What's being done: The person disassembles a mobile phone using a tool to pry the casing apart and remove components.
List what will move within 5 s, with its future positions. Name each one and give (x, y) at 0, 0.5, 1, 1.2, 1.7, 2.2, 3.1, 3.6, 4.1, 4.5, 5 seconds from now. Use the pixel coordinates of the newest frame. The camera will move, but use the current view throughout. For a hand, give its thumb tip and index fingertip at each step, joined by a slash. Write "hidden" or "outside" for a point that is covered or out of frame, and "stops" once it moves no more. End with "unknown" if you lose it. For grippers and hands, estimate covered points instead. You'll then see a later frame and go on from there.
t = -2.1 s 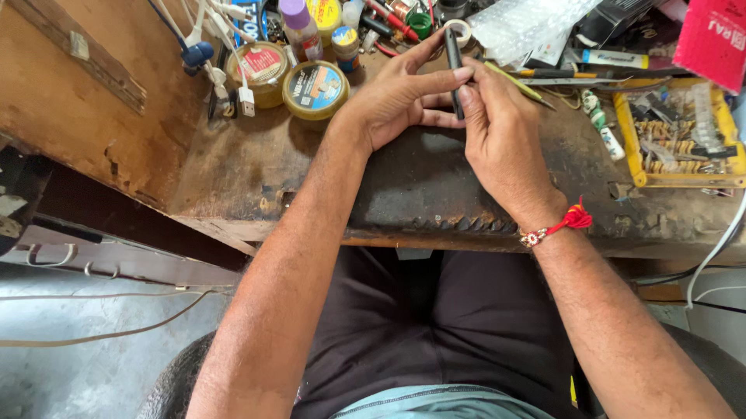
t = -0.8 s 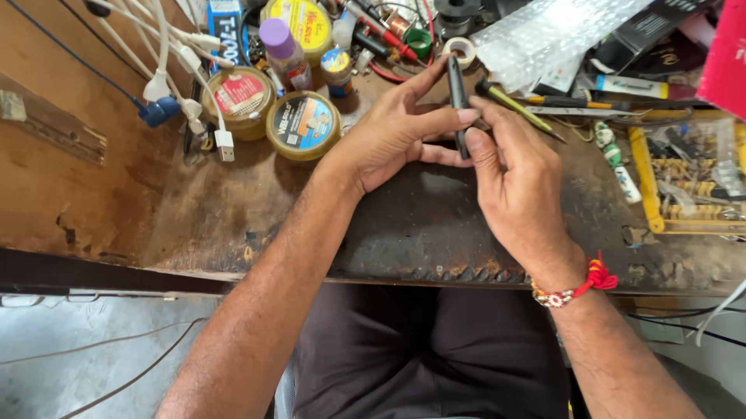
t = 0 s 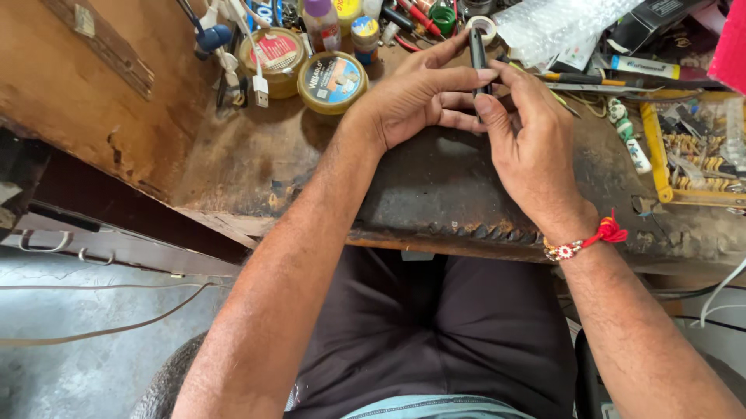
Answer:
grey mobile phone body: (479, 70) (482, 65) (484, 68) (484, 65) (480, 66) (479, 68) (478, 78) (471, 61) (468, 66) (466, 74) (459, 83)
black phone back cover: (483, 68) (490, 57) (496, 53) (497, 47) (494, 46) (497, 48) (516, 46) (540, 59) (528, 65) (517, 70) (502, 77)
orange and white phone battery: hidden hidden hidden hidden hidden hidden (484, 72) (473, 61) (471, 67) (470, 68) (474, 78)
left hand: (480, 80)/(475, 26) (481, 79)/(483, 27) (486, 75)/(486, 29) (486, 74)/(486, 26) (482, 75)/(486, 28) (476, 72)/(490, 38) (473, 86)/(491, 40) (468, 76)/(479, 17) (471, 77)/(474, 21) (468, 80)/(472, 30) (451, 45)/(477, 18)
right hand: (476, 95)/(492, 64) (484, 94)/(498, 62) (494, 86)/(499, 58) (496, 87)/(500, 56) (493, 87)/(496, 57) (485, 87)/(497, 53) (529, 83)/(525, 49) (571, 72)/(561, 67) (502, 55)/(497, 43) (492, 38)/(492, 41) (465, 90)/(489, 59)

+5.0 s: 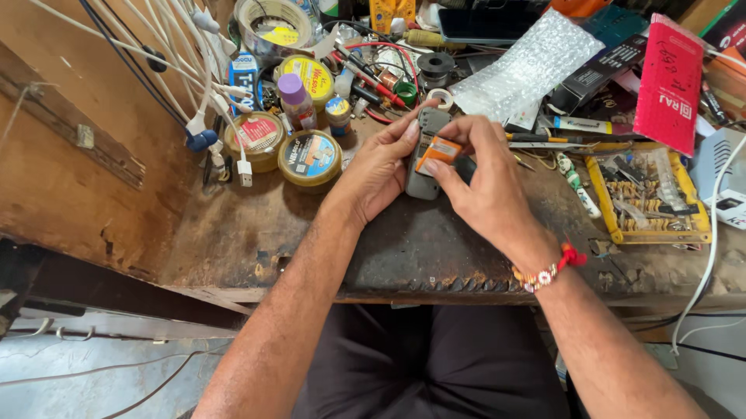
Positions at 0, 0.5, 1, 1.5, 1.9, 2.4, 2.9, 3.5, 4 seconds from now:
grey mobile phone body: (427, 152) (406, 142) (412, 144) (416, 148) (419, 155) (424, 160) (443, 164) stops
black phone back cover: (464, 170) (464, 170) (471, 147) stops
orange and white phone battery: (438, 156) (508, 175) hidden hidden hidden hidden (518, 186) stops
yellow-green screwdriver with black cap: (503, 143) (503, 143) (503, 143) (477, 133) (483, 131) (493, 125) (520, 100) (460, 101) (417, 117)
left hand: (416, 124)/(436, 100) (385, 110)/(408, 95) (392, 111)/(417, 92) (397, 111)/(426, 95) (408, 118)/(426, 116) (422, 134)/(426, 120) (443, 140)/(444, 124) (446, 161)/(448, 123) (444, 162)/(441, 121)
right hand: (432, 163)/(449, 137) (502, 154)/(518, 139) (477, 154)/(495, 139) (480, 141)/(493, 131) (481, 139)/(497, 136) (471, 146)/(504, 131) (525, 94)/(513, 101) (464, 102)/(513, 60) (432, 120)/(459, 72)

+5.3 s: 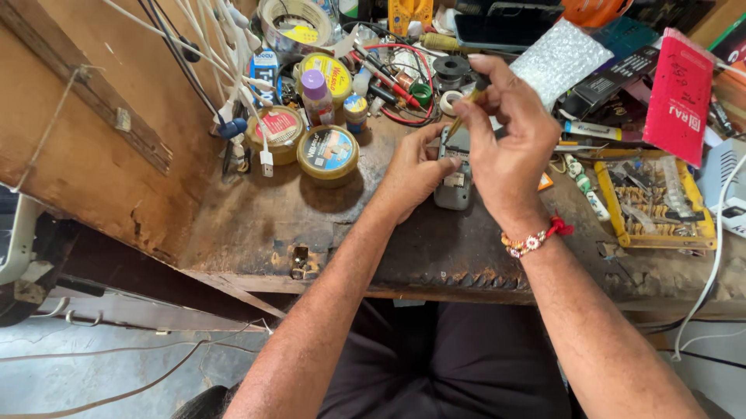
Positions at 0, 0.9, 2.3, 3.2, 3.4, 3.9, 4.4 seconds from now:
right hand: (457, 98)/(476, 53) (460, 106)/(476, 65) (466, 94)/(482, 63) (472, 105)/(492, 56) (461, 98)/(486, 55) (466, 96)/(484, 45) (460, 103)/(497, 43)

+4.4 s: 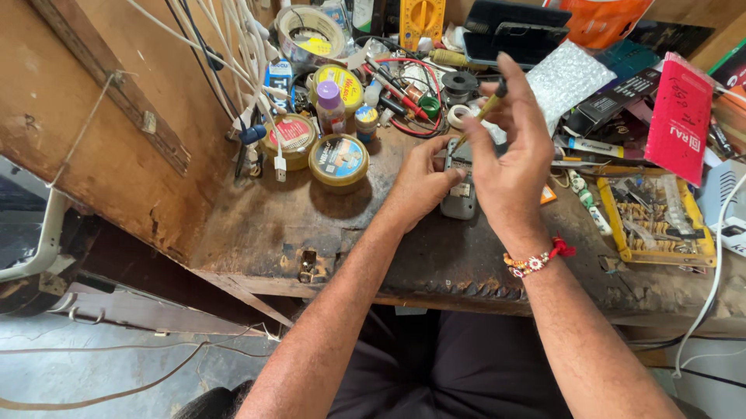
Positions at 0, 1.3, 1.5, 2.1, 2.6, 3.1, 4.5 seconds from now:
right hand: (467, 116)/(504, 62) (457, 117)/(500, 78) (458, 116)/(498, 80) (457, 125)/(501, 82) (467, 125)/(502, 75) (457, 124)/(496, 81) (452, 118)/(494, 70)

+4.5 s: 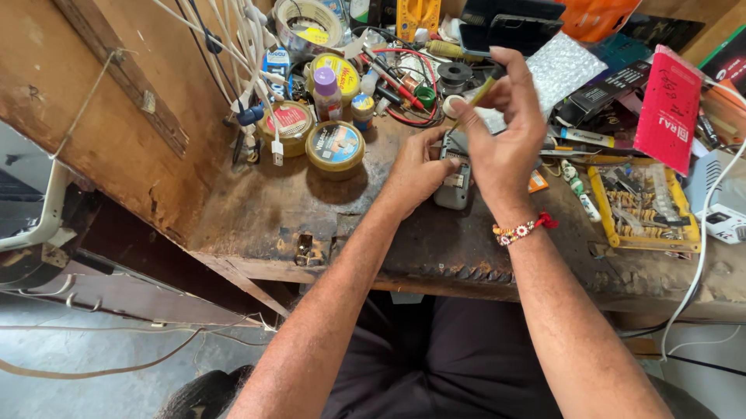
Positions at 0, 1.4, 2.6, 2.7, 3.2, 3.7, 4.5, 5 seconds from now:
yellow-green screwdriver with black cap: (477, 99) (482, 90) (521, 100) (518, 100) (511, 103) (500, 102) (498, 108) (500, 112)
right hand: (451, 100)/(493, 52) (480, 88)/(512, 39) (511, 100)/(570, 66) (509, 102)/(564, 68) (501, 103)/(546, 68) (492, 103)/(527, 64) (484, 115)/(524, 74) (474, 116)/(530, 82)

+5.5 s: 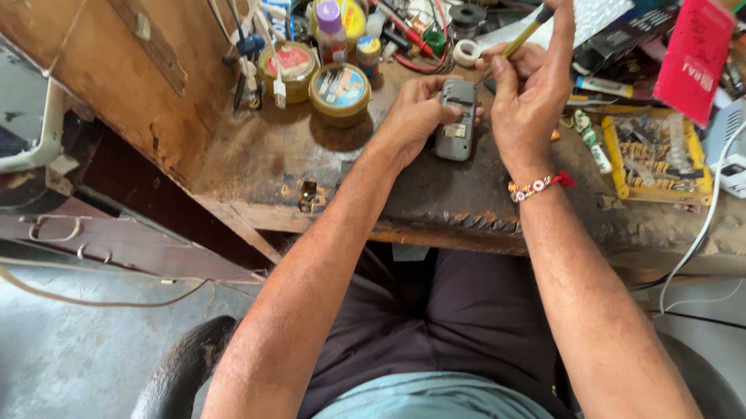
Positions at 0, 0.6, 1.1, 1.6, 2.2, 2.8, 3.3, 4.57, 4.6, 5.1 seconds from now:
yellow-green screwdriver with black cap: (516, 43) (523, 37) (518, 36) (513, 38) (518, 26) (522, 24) (527, 23) (518, 23) (519, 26) (523, 27)
left hand: (458, 112)/(469, 86) (460, 115)/(467, 81) (459, 114)/(467, 82) (460, 113)/(469, 83) (462, 111)/(471, 81) (474, 85)/(479, 79) (476, 85)/(481, 75) (470, 102)/(477, 84) stops
right hand: (492, 54)/(553, 4) (493, 42)/outside (503, 27)/outside (502, 30)/outside (513, 22)/outside (512, 20)/outside (512, 15)/(527, 18) (503, 25)/outside (497, 26)/outside (513, 15)/outside

